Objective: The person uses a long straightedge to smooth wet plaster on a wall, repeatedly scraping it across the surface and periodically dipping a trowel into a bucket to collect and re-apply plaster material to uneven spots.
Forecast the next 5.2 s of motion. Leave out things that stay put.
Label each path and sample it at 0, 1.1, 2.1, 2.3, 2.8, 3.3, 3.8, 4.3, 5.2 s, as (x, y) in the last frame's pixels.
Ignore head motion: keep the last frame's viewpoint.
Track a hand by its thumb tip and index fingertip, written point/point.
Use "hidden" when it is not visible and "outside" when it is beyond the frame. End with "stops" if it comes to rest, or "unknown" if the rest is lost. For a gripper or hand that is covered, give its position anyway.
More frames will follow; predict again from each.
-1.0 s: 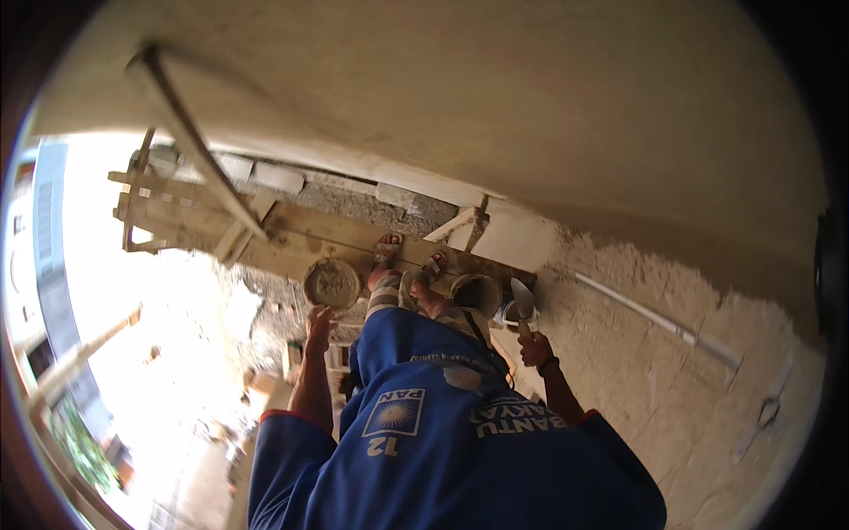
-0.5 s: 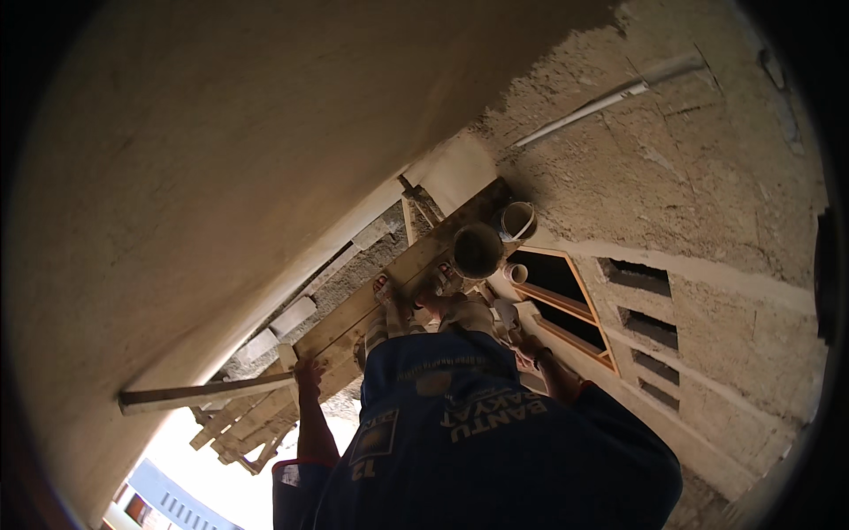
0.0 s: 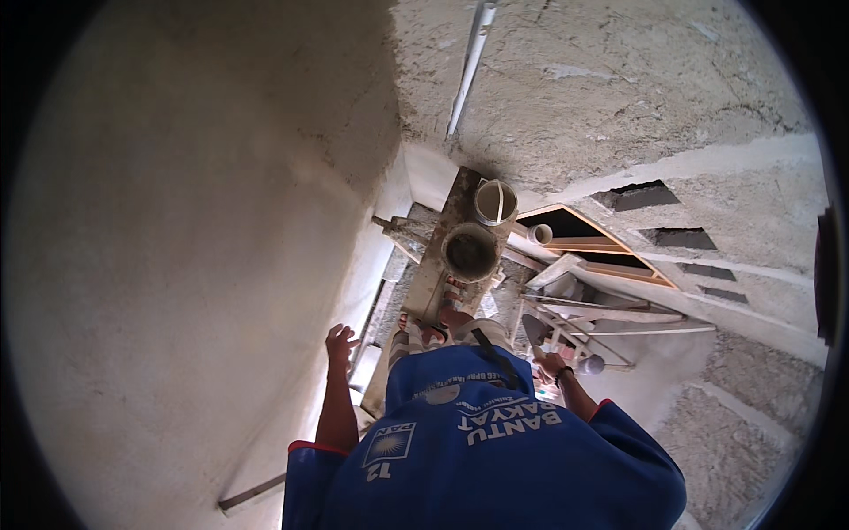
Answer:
pointed metal trowel: (535, 333) (471, 325) (476, 339) (520, 325) (538, 318) (496, 337) (485, 339) stops
small white bucket with strap handle: (495, 203) (495, 203) (516, 199) (527, 205) (506, 299) (470, 314) (466, 302) stops
left hand: (347, 329)/(344, 326) (431, 253)/(425, 243) (533, 200)/(528, 203) (543, 213)/(536, 218) (542, 290)/(530, 296) (506, 312)/(499, 314) (499, 299)/(493, 300) (484, 297)/(477, 299) (486, 295)/(477, 296)
right hand: (533, 361)/(537, 367) (465, 345)/(457, 346) (451, 362)/(447, 358) (487, 342)/(485, 339) (520, 326)/(514, 319) (478, 343)/(472, 336) (468, 338)/(462, 331) (453, 338)/(450, 338) (460, 336)/(450, 337)

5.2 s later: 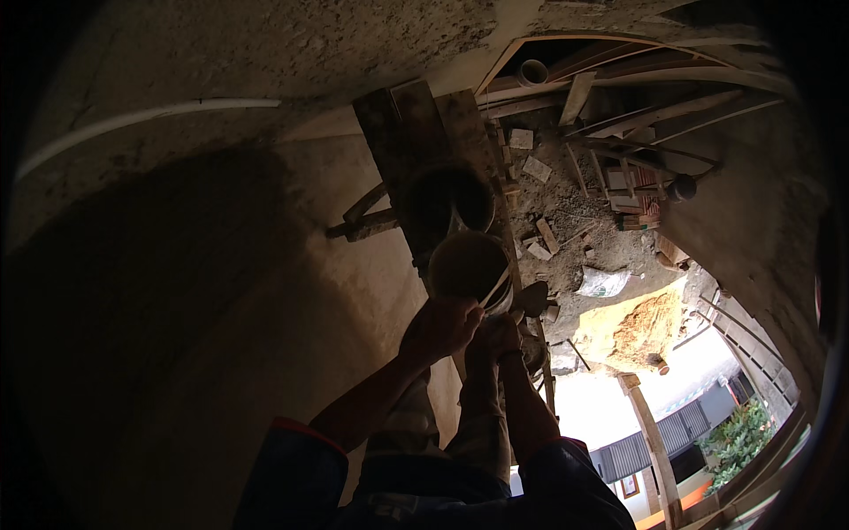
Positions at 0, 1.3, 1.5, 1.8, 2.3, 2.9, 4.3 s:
pointed metal trowel: (532, 301) (537, 270) (542, 309) (541, 325) (506, 287) hidden hidden
small white bucket with strap handle: (471, 272) (459, 181) (440, 118) (427, 107) (412, 121) stops
left hand: (478, 311)/(468, 316) (506, 222)/(475, 245) (472, 128)/(459, 148) (439, 101)/(437, 112) (412, 117)/(413, 125) (421, 250)/(412, 247) (420, 235)/(417, 225)
right hand: (500, 315)/(491, 319) (503, 323)/(509, 318) (514, 346)/(512, 347) (515, 370)/(515, 367) (501, 342)/(507, 323) (467, 229)/(473, 217) (443, 229)/(447, 225)

